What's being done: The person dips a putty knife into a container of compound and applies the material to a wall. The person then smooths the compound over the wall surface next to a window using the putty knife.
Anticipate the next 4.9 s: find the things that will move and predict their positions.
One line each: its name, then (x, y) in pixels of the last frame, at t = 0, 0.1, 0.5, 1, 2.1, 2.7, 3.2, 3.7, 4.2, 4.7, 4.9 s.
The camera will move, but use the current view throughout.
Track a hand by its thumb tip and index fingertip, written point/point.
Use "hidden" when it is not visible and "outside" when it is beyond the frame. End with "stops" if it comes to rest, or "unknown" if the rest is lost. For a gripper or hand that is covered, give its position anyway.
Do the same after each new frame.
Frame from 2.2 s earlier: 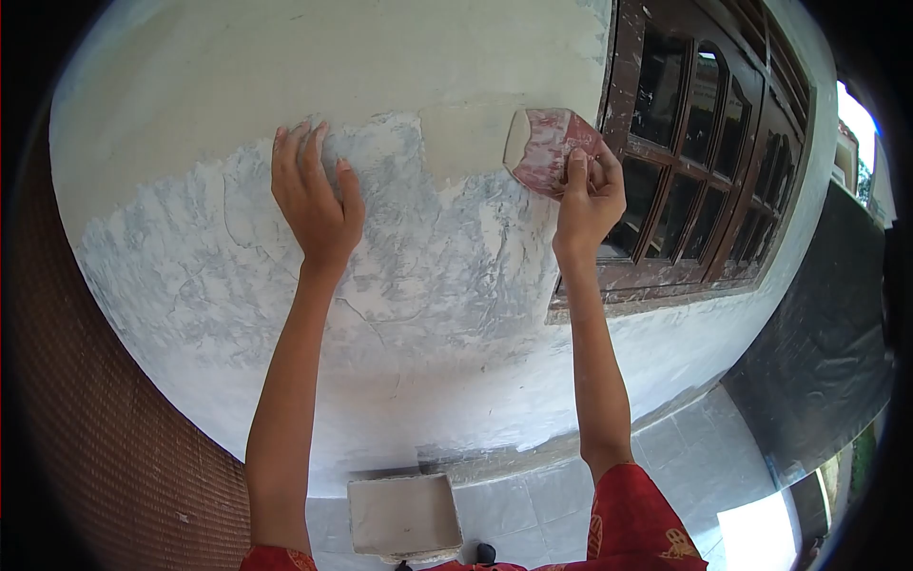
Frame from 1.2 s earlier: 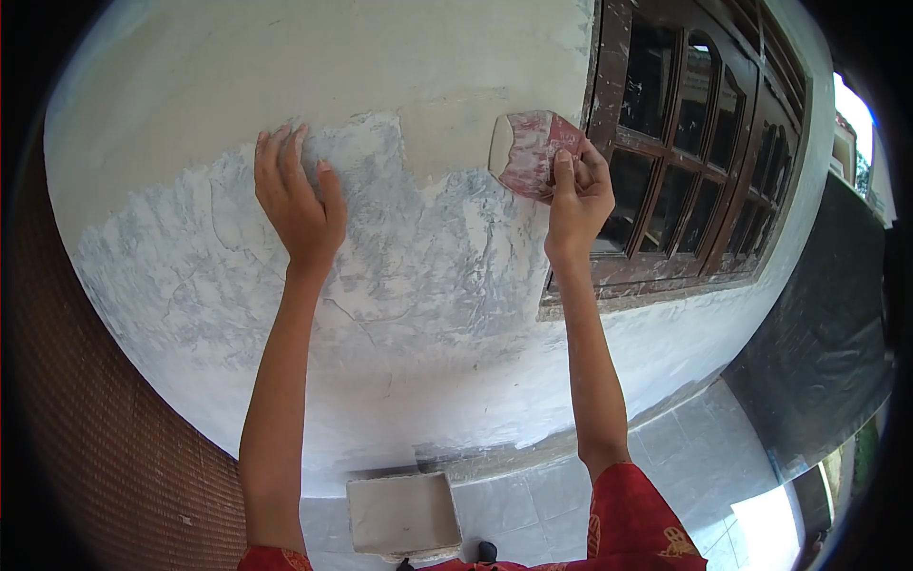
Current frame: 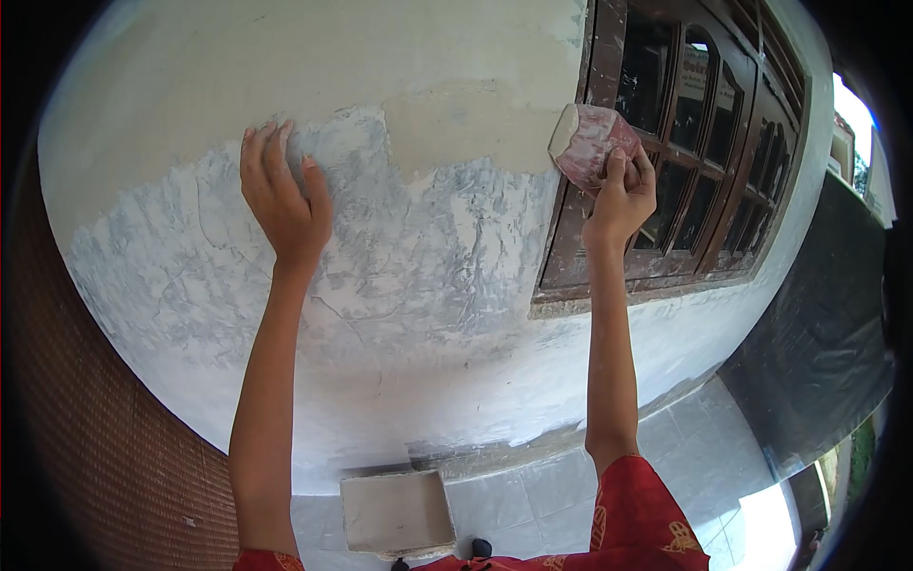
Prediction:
red plastic putty knife: (593, 146) (610, 148) (587, 145) (466, 120) (489, 137) (507, 141) (495, 127) (491, 123) (565, 108) (603, 124) (466, 128)
right hand: (616, 149)/(625, 140) (631, 155)/(643, 149) (610, 152)/(618, 144) (495, 113)/(508, 97) (508, 135)/(521, 119) (533, 139)/(548, 123) (525, 127)/(541, 109) (523, 120)/(534, 100) (591, 111)/(605, 97) (622, 130)/(635, 120) (493, 124)/(510, 103)

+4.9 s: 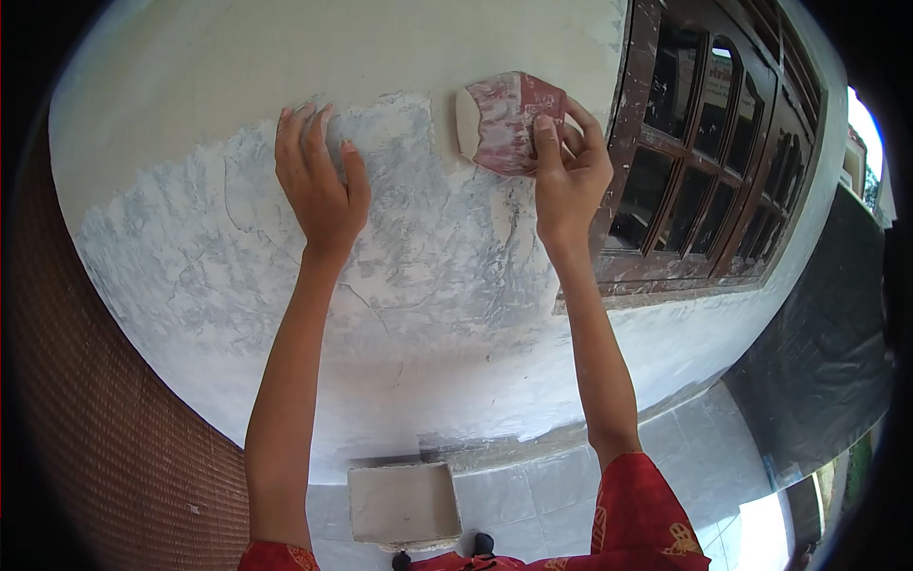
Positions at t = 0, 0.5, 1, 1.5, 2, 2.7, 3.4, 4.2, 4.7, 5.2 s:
red plastic putty knife: (511, 123) (551, 138) (622, 152) (577, 178) (507, 349) (421, 482) (418, 507) (380, 529) stops
left hand: (347, 142)/(330, 106) (349, 142)/(333, 106) (351, 141)/(333, 105) (288, 199)/(263, 155) (187, 389)/(143, 346) (277, 499)/(255, 470) (357, 527)/(343, 511) (359, 539)/(356, 538) stops
right hand: (539, 121)/(554, 102) (581, 144)/(591, 129) (646, 158)/(656, 150) (615, 183)/(637, 158) (568, 379)/(601, 312) (432, 489)/(454, 464) (423, 505)/(427, 494) (385, 527)/(380, 522) (379, 530)/(373, 525) (379, 524)/(373, 520)

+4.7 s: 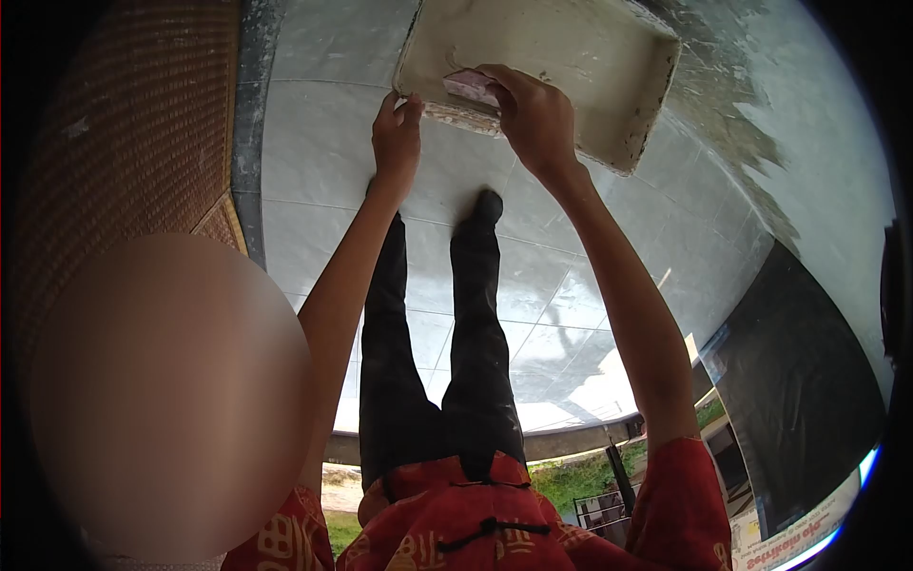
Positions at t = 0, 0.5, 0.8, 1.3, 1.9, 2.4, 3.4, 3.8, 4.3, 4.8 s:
red plastic putty knife: (475, 87) (481, 83) (517, 70) hidden hidden hidden hidden hidden hidden hidden
left hand: (417, 91)/(408, 89) (417, 91)/(405, 88) (380, 76)/(334, 73) unknown
right hand: (490, 87)/(481, 68) (499, 73)/(486, 55) (544, 63)/(544, 40) unknown

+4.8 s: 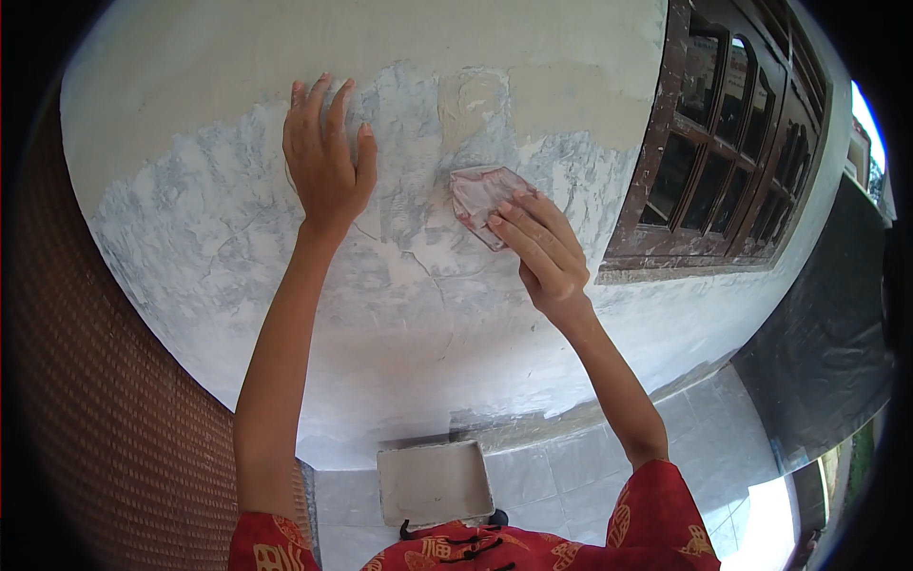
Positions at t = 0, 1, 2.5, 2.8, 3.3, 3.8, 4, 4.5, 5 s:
red plastic putty knife: (492, 204) (568, 87) (504, 82) (508, 74) (500, 87) (577, 105) (517, 109) (505, 110) (487, 114)
left hand: (366, 125)/(354, 84) (357, 103)/(341, 61) stops
right hand: (512, 235)/(494, 216) (583, 93)/(613, 64) (531, 83)/(552, 49) (535, 73)/(558, 41) (526, 88)/(549, 54) (600, 111)/(627, 88) (541, 114)/(567, 80) (532, 113)/(553, 81) (516, 113)/(534, 81)

